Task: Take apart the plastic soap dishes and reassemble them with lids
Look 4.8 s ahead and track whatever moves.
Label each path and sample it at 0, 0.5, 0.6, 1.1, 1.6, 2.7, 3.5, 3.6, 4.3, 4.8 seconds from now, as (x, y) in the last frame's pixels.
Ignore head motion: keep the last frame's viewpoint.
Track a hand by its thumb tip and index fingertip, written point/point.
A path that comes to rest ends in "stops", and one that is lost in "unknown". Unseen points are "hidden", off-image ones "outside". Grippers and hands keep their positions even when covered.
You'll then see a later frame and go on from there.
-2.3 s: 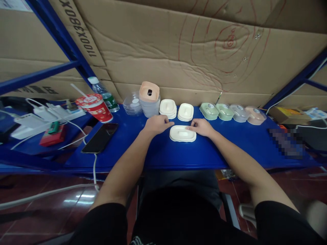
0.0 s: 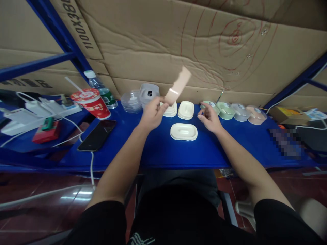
pink slotted soap tray: (178, 86) (187, 121) (186, 123) (184, 129) (184, 129) (184, 129) (184, 129) (184, 129) (193, 128) (200, 124)
clear lid with sticker: (131, 99) (131, 99) (131, 99) (131, 99) (130, 98) (160, 89) (186, 126) (185, 125) (194, 125) (201, 122)
left hand: (167, 103)/(166, 105) (177, 112)/(176, 115) (177, 117)/(175, 119) (171, 112)/(168, 114) (135, 102)/(134, 101) (149, 91)/(142, 94) (176, 120)/(174, 124) (176, 120)/(173, 125) (183, 123)/(179, 129) (184, 131)/(180, 126)
right hand: (198, 114)/(198, 103) (192, 118)/(198, 127) (191, 122)/(199, 130) (189, 127)/(201, 134) (192, 123)/(199, 128) (194, 118)/(196, 107) (190, 139)/(187, 118) (189, 138)/(185, 117) (193, 135)/(187, 121) (197, 130)/(197, 117)

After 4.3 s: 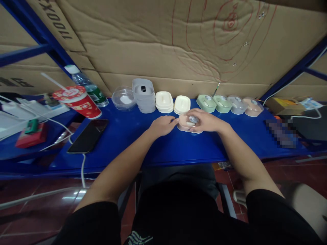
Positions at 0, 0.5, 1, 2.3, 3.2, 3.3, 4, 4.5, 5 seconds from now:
pink slotted soap tray: (190, 124) (197, 120) (217, 128) (250, 123) stops
clear lid with sticker: (191, 121) (198, 118) hidden (251, 121) stops
cream soap dish base: (182, 104) (182, 104) (182, 104) (182, 104) (181, 125) (181, 126) (175, 131) stops
gray slotted soap tray: (144, 88) (144, 88) (144, 88) (144, 88) (143, 88) (143, 87) (176, 95) (179, 122) (180, 129)
left hand: (179, 119)/(176, 126) (181, 127)/(177, 122) (181, 129)/(177, 122) (181, 130)/(177, 122) (148, 100)/(143, 91) (146, 101)/(143, 94) (167, 110)/(160, 105) (174, 117)/(169, 116) (177, 130)/(173, 129)
right hand: (189, 131)/(184, 117) (194, 126)/(193, 112) (198, 110)/(202, 104) (210, 100)/(211, 103) (178, 137)/(177, 133) (176, 139)/(174, 133) (184, 125)/(187, 117) (186, 112)/(191, 119) (184, 120)/(185, 124)

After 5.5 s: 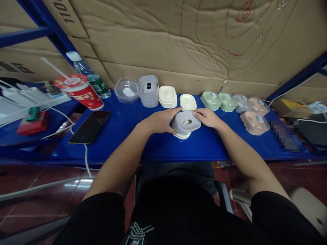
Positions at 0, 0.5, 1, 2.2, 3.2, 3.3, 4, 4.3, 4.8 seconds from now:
gray slotted soap tray: (187, 122) (184, 125) (181, 124) (180, 122) (180, 122) (180, 122) (181, 122) (185, 121) (187, 121)
clear lid with sticker: (127, 89) (127, 89) (127, 89) (181, 100) (177, 118) (177, 117) (180, 119) (184, 118) (186, 118)
left hand: (176, 134)/(183, 109) (180, 127)/(180, 114) (176, 119)/(176, 113) (169, 92)/(168, 97) (176, 110)/(172, 114) (177, 109)/(171, 113) (176, 111)/(169, 116) (179, 112)/(172, 116) (181, 112)/(177, 114)
right hand: (192, 113)/(192, 117) (189, 116)/(187, 114) (188, 118)/(194, 121) (191, 118)/(200, 88) (183, 135)/(180, 107) (183, 132)/(181, 105) (183, 130)/(176, 109) (185, 130)/(180, 108) (185, 129)/(180, 107)

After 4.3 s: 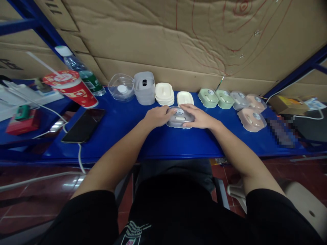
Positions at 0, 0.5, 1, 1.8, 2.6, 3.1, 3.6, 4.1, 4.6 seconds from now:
gray slotted soap tray: (180, 118) (182, 118) (218, 120) (236, 118) stops
clear lid with sticker: (180, 116) (182, 116) (206, 115) (236, 115) stops
cream soap dish base: (185, 99) (185, 99) (185, 99) (185, 99) (184, 98) (186, 107) (184, 116) (181, 120) (181, 120)
gray slotted soap tray: (144, 82) (144, 82) (144, 82) (144, 82) (144, 82) (144, 82) (145, 82) (173, 75) (183, 109)
left hand: (176, 110)/(169, 114) (178, 109)/(174, 112) (179, 119)/(178, 111) (179, 122)/(178, 115) (179, 122)/(178, 114) (167, 102)/(161, 91) (149, 93)/(148, 90) (166, 97)/(160, 92) (172, 103)/(170, 101)
right hand: (182, 128)/(176, 105) (182, 127)/(177, 104) (197, 106)/(198, 101) (217, 93)/(214, 94) (186, 112)/(186, 102) (187, 114)/(186, 108) (187, 114)/(186, 110) (187, 114)/(189, 96) (197, 106)/(200, 114)

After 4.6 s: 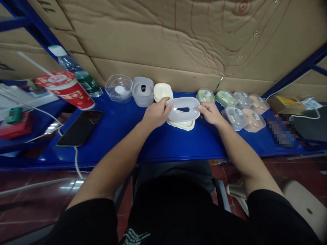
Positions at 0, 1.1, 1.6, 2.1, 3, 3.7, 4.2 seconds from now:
gray slotted soap tray: (183, 110) (180, 119) (181, 119) (181, 119) (181, 119) (182, 119) (189, 107)
clear lid with sticker: (119, 87) (119, 87) (120, 85) (120, 85) (184, 108) (182, 116) (189, 104)
left hand: (171, 104)/(170, 102) (170, 103)/(166, 107) (130, 102)/(127, 101) (118, 83)/(116, 85) (175, 102)/(172, 105) (173, 109)/(169, 119) (178, 112)/(173, 106)
right hand: (196, 107)/(199, 115) (185, 118)/(198, 125) (186, 118)/(199, 123) (186, 118)/(198, 123) (186, 117)/(191, 91) (185, 128)/(184, 107) (186, 117)/(188, 99)

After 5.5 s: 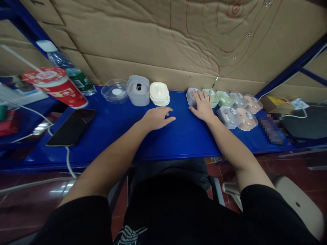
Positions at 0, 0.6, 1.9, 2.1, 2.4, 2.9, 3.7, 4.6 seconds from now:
cream soap dish base: (159, 92) (159, 93) (173, 121) (173, 121) (173, 121) (173, 121) hidden hidden
gray slotted soap tray: (138, 86) (138, 86) (139, 87) (139, 87) (138, 74) (178, 103) (174, 120) (175, 120)
left hand: (174, 118)/(172, 111) (160, 106)/(159, 100) (144, 99)/(140, 95) (143, 97)/(137, 93) (143, 92)/(134, 84) (167, 100)/(162, 102) (166, 112)/(163, 113) (123, 92)/(117, 90)
right hand: (189, 108)/(192, 92) (185, 111)/(185, 99) (184, 116)/(183, 111) (185, 115)/(183, 110) (184, 114)/(183, 109) (192, 103)/(193, 106) (181, 115)/(192, 119) (183, 114)/(190, 119)

